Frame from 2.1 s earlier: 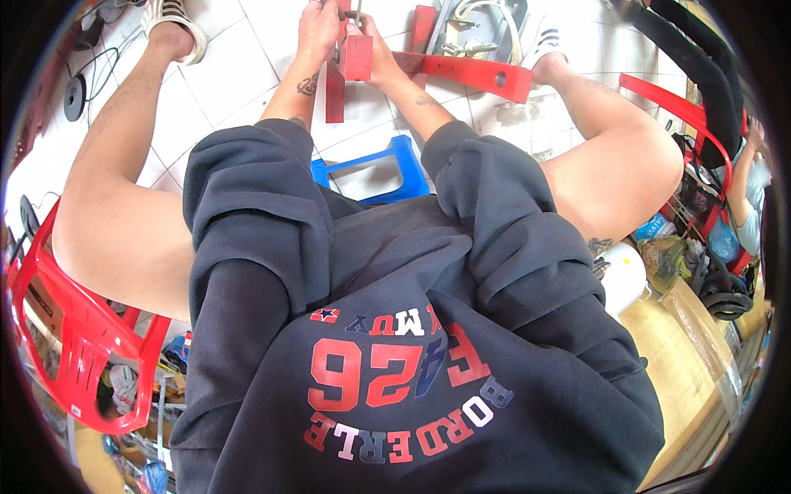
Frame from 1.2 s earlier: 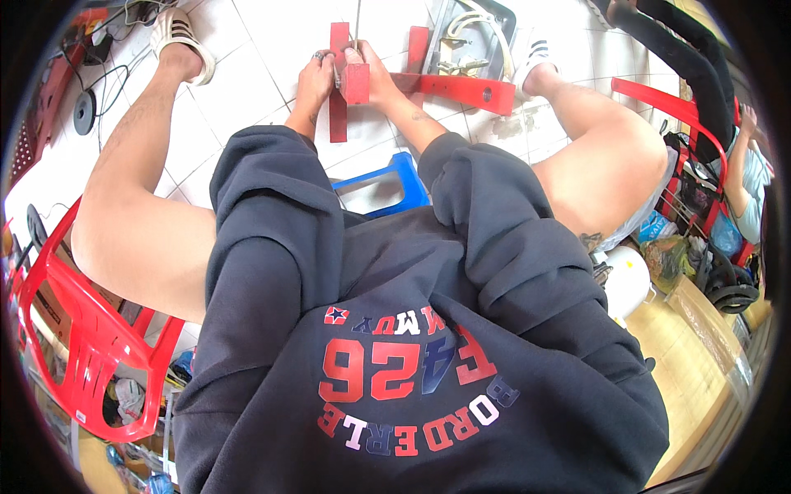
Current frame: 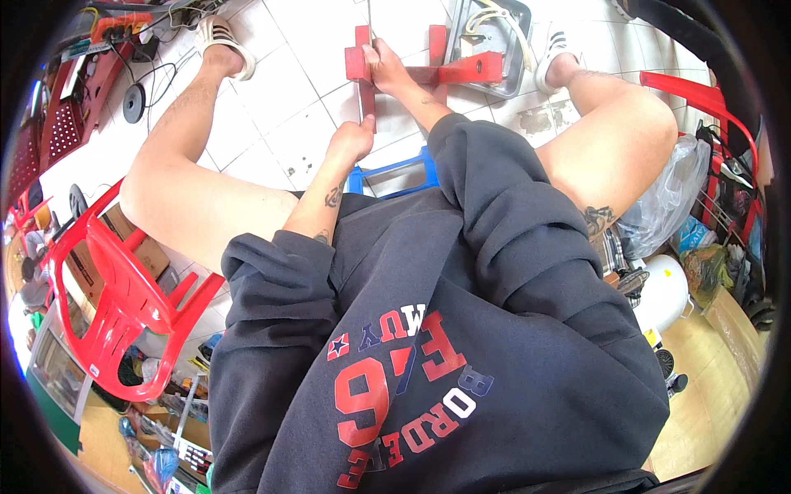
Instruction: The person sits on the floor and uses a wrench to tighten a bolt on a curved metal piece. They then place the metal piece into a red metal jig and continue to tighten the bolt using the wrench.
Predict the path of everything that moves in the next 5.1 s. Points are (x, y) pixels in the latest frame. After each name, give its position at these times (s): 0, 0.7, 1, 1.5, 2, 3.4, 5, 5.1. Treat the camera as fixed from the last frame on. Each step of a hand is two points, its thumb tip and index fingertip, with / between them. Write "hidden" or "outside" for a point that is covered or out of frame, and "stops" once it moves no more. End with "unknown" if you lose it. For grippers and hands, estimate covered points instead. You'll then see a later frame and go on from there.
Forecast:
silver wrench: (360, 101) (350, 85) (338, 70) (342, 48) (355, 80) (348, 72) hidden hidden
long curved metal piece: (370, 19) (370, 27) (371, 26) (371, 27) (375, 37) (375, 25) (362, 4) (360, 5)
left hand: (369, 110)/(365, 143) (361, 89)/(361, 82) (343, 77)/(343, 76) (358, 48)/(355, 45) (359, 64)/(362, 70) (357, 69)/(357, 78) (351, 72)/(352, 77) (349, 72)/(351, 77)

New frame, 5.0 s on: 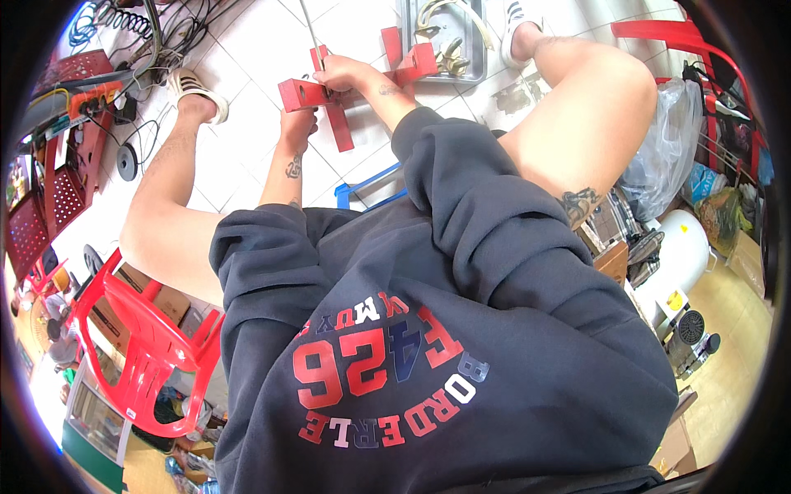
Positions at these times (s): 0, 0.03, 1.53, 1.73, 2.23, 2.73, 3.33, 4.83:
long curved metal piece: (310, 27) (309, 28) (309, 28) (312, 27) (309, 26) (298, 31) (308, 34) outside
left hand: (314, 96)/(317, 99) (313, 96)/(315, 100) (314, 98)/(312, 101) (315, 95)/(314, 99) (305, 102)/(307, 106) (310, 95)/(314, 99) (309, 94)/(307, 98) (311, 71)/(311, 84)
right hand: (315, 76)/(330, 86) (315, 77)/(330, 86) (314, 76)/(326, 81) (314, 75)/(326, 80) (315, 79)/(328, 83) (324, 82)/(329, 84) (331, 84)/(330, 84) (476, 2)/(478, 8)

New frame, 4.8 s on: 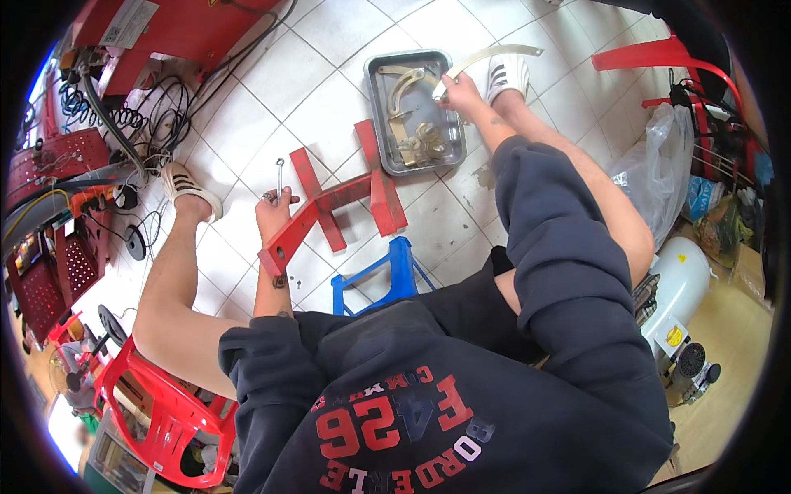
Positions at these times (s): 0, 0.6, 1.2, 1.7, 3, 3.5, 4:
silver wrench: (279, 180) (261, 165) (360, 75) (398, 78) (391, 83) (387, 72) hidden
long curved metal piece: (486, 53) (479, 49) (480, 64) (484, 79) (414, 71) (417, 70) (425, 104)
left hand: (286, 187)/(289, 196) (269, 175)/(271, 185) (365, 86)/(347, 89) (405, 87)/(393, 90) (383, 92)/(374, 92) (383, 82)/(371, 83) (209, 11)/outside
right hand: (441, 75)/(444, 78) (438, 68)/(439, 75) (437, 80)/(436, 86) (441, 83)/(439, 89) (405, 110)/(410, 107) (417, 103)/(425, 101) (286, 1)/outside

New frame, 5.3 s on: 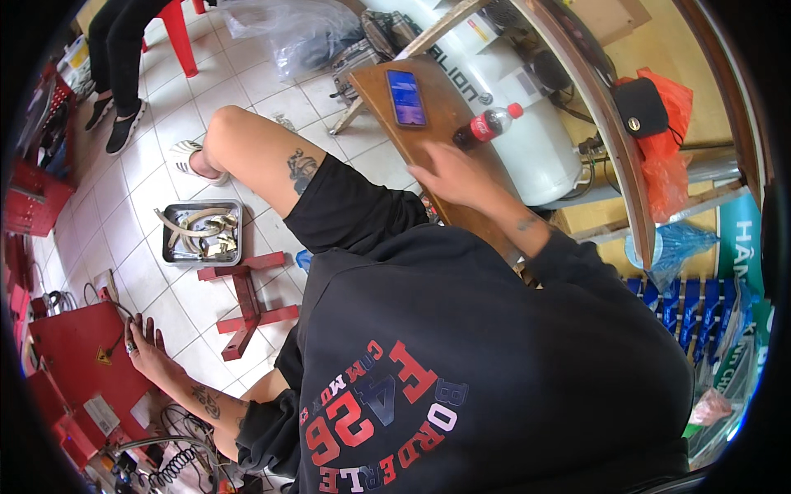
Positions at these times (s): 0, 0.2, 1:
smartphone: (405, 98) (410, 88) (213, 199)
left hand: (134, 326)/(133, 317) (142, 336)/(141, 327) (140, 281)/(183, 244)
right hand: (416, 170)/(433, 142) (389, 114)/(428, 73) (289, 172)/(206, 129)

